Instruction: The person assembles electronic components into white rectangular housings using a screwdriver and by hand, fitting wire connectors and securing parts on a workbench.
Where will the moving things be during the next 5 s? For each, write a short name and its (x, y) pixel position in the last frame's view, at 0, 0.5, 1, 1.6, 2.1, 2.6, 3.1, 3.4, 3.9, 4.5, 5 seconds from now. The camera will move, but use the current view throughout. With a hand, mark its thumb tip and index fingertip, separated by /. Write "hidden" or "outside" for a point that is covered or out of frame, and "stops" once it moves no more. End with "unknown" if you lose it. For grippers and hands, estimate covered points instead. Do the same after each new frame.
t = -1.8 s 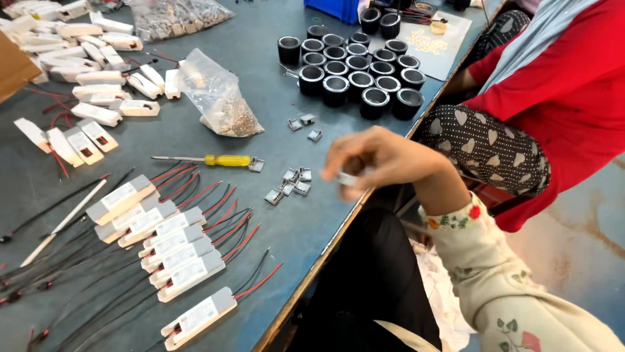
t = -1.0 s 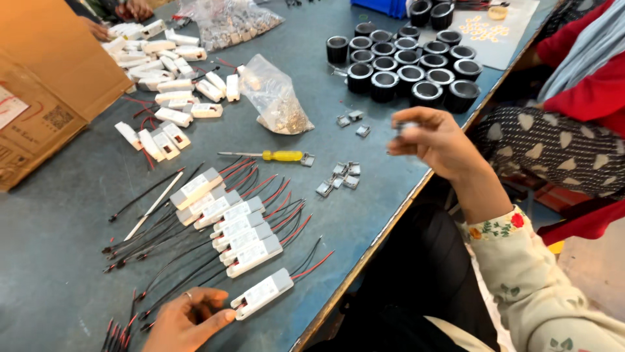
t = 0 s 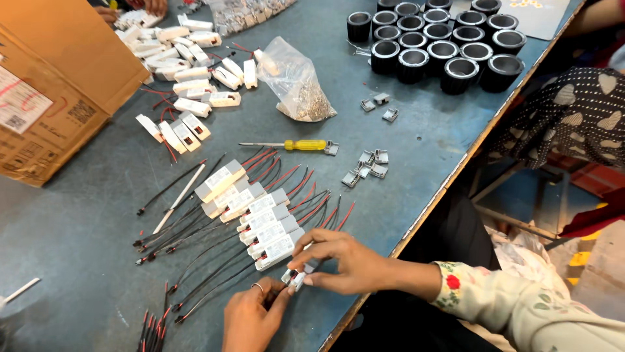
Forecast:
yellow-handled screwdriver: (287, 145) (287, 145) (287, 145) (287, 145) (287, 145) (287, 145) (287, 145) (287, 145) (276, 141) (303, 204) (338, 211)
small gray end cap: (298, 281) (311, 261) (310, 258) (292, 279) (295, 280) hidden hidden hidden (289, 281) (291, 274) (290, 269)
left hand: (290, 291)/(282, 289) (284, 295)/(281, 288) (284, 290)/(281, 289) (286, 291)/(284, 290) (287, 291)/(284, 288) (293, 286)/(288, 300) (293, 288)/(288, 306) (294, 289)/(288, 304) (280, 296)/(279, 295) (283, 286)/(279, 284) (282, 281)/(281, 279)
right hand: (312, 284)/(295, 268) (312, 271)/(295, 244) (315, 275)/(287, 258) (303, 283)/(280, 273) (308, 284)/(287, 278) (305, 289)/(288, 287) (297, 290)/(291, 286) (302, 296)/(286, 290) (281, 149)/(269, 139) (306, 211)/(301, 227) (321, 215)/(330, 245)

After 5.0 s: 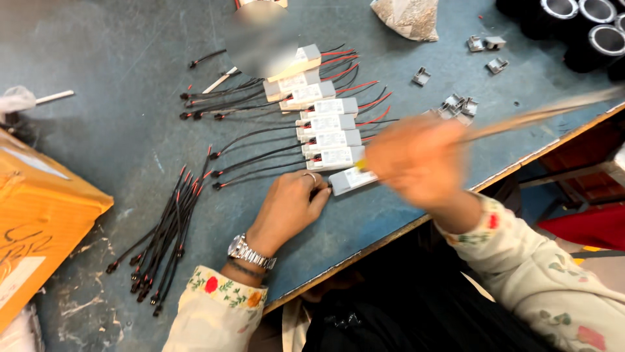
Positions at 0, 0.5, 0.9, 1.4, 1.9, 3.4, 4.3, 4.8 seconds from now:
yellow-handled screwdriver: (459, 138) (350, 155) (359, 160) (386, 151) (412, 63) (422, 46) (340, 100) (340, 100)
white wired driver housing: (358, 177) (361, 177) (361, 176) (359, 181) (370, 183) (296, 69) stops
white wired driver housing: (329, 109) (329, 109) (329, 109) (329, 109) (329, 109) (329, 128) (327, 143) (321, 141)
white wired driver housing: (326, 125) (326, 125) (326, 125) (326, 125) (326, 125) (351, 134) (351, 153) (351, 153)
white wired driver housing: hidden hidden hidden hidden hidden (350, 158) (355, 176) (355, 176)
white wired driver housing: (331, 141) (331, 141) (331, 141) (331, 141) (331, 141) (350, 179) (357, 196) (357, 196)
white wired driver housing: (336, 158) (336, 158) (336, 158) (336, 158) (336, 158) (358, 195) (365, 216) (365, 216)
small gray end cap: (339, 183) (339, 189) (338, 187) (339, 188) (348, 189) (281, 83) stops
small gray end cap: (421, 77) (421, 77) (421, 77) (421, 77) hidden hidden (422, 78) (342, 126)
left hand: (327, 191)/(324, 189) (329, 191)/(322, 192) (328, 193)/(324, 193) (331, 196)/(327, 196) (357, 199)/(346, 179) (334, 152)/(320, 135) (290, 168)/(287, 162) (298, 155)/(295, 154)
right hand: (445, 134)/(420, 172) (329, 147)/(340, 175) (328, 159)/(342, 172) (365, 143)/(368, 178) (406, 40)/(396, 70) (410, 34)/(399, 67) (419, 91)/(421, 66) (327, 127)/(321, 121)

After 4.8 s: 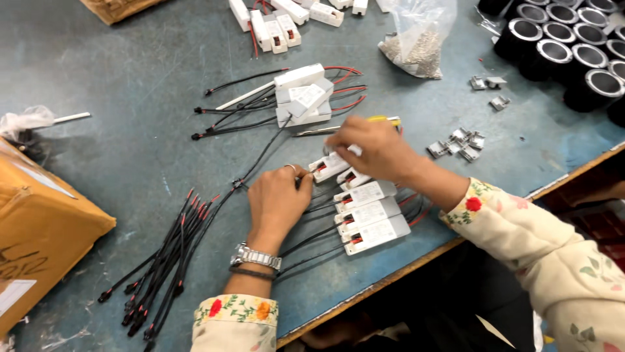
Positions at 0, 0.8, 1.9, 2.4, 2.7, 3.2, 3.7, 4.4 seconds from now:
yellow-handled screwdriver: (350, 127) (350, 127) (350, 127) (350, 127) (350, 127) (350, 127) (346, 132) (404, 87)
small gray end cap: (352, 150) (319, 168) (318, 168) (319, 171) (319, 172) (319, 175) (318, 177) (325, 176)
left hand: (310, 176)/(306, 176) (310, 176)/(306, 178) (310, 175)/(307, 178) (315, 175)/(306, 166) (315, 172)/(308, 174) (315, 172)/(305, 176) (305, 192)/(298, 181) (310, 186)/(307, 183)
right hand: (338, 150)/(333, 145) (329, 179)/(315, 158) (327, 181)/(313, 159) (328, 181)/(316, 161) (325, 182)/(311, 167) (320, 180)/(311, 170) (346, 133)/(335, 119) (375, 90)/(361, 124)

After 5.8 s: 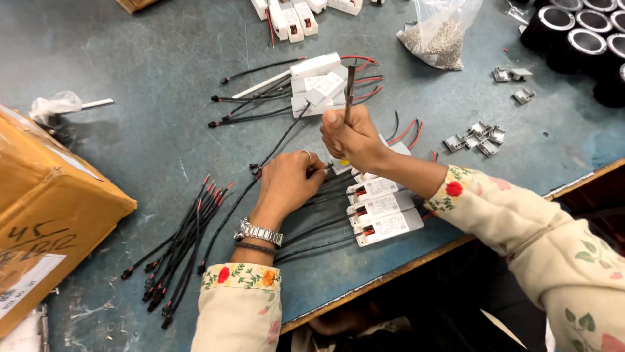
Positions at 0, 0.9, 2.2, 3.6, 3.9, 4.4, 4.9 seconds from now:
yellow-handled screwdriver: (348, 115) (411, 83) (417, 79) stops
white wired driver housing: (357, 156) (307, 126) stops
white wired driver housing: (384, 164) (384, 164) (365, 157) (355, 152) (355, 154) (359, 159) (359, 158)
small gray end cap: (339, 165) (290, 133) stops
small gray end cap: (454, 143) (454, 143) (454, 143) (431, 134) (410, 129) (342, 163) (342, 162)
left hand: (325, 173)/(321, 170) (283, 137)/(275, 127) (334, 170)/(332, 162) (326, 167)/(323, 166) stops
right hand: (335, 115)/(346, 142) (385, 83)/(381, 73) (495, 69)/(508, 32) (431, 147)/(438, 144) (406, 137)/(397, 121) (357, 161)/(341, 157) (349, 169)/(336, 146)

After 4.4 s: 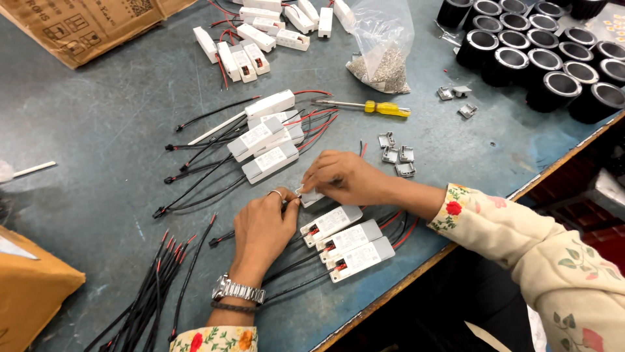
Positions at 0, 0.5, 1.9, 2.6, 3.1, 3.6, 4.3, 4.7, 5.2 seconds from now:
yellow-handled screwdriver: (368, 107) (368, 107) (368, 107) (368, 107) (368, 107) (373, 112) (376, 87) (377, 81) (317, 135)
left hand: (296, 201)/(292, 201) (296, 200)/(293, 198) (300, 203)/(298, 199) (305, 199)/(300, 212) (306, 200)/(296, 216) (301, 210)/(296, 216) (300, 207)/(296, 211) stops
right hand: (322, 191)/(306, 190) (316, 200)/(299, 180) (316, 205)/(301, 188) (314, 209)/(303, 197) (311, 209)/(301, 198) (342, 123)/(332, 105) (385, 59)/(373, 70) (435, 43)/(394, 76) (335, 101)/(329, 130)

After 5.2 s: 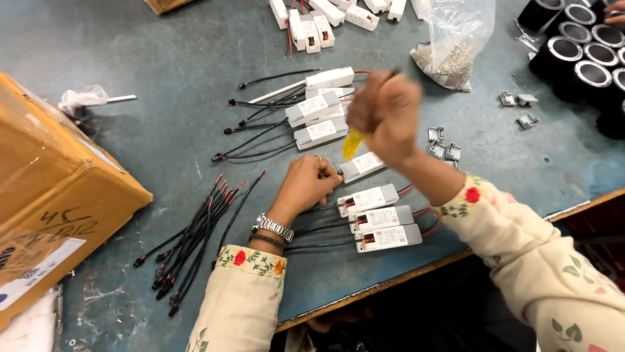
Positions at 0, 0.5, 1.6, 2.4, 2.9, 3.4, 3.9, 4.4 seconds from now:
yellow-handled screwdriver: (371, 112) (408, 107) (433, 73) (433, 96) stops
white wired driver housing: (364, 164) (366, 161) (335, 113) stops
white wired driver housing: (368, 199) (368, 199) (368, 199) (366, 184) stops
small gray end cap: (348, 171) (347, 168) (318, 123) stops
small gray end cap: (437, 151) (437, 151) (437, 151) (393, 133) (349, 190) (348, 188) (349, 188) hidden
left hand: (341, 177)/(333, 181) (340, 175)/(332, 179) (324, 150)/(322, 134) (343, 190)/(337, 184) (337, 189)/(337, 189) (335, 191)/(338, 190) (335, 190)/(338, 189) (347, 188)/(337, 196)
right hand: (398, 81)/(383, 109) (419, 94)/(403, 122) (398, 67)/(395, 70) (386, 141)/(375, 131) (353, 198)/(350, 181) (358, 194)/(351, 182) (358, 198)/(343, 175) (357, 196)/(344, 176)

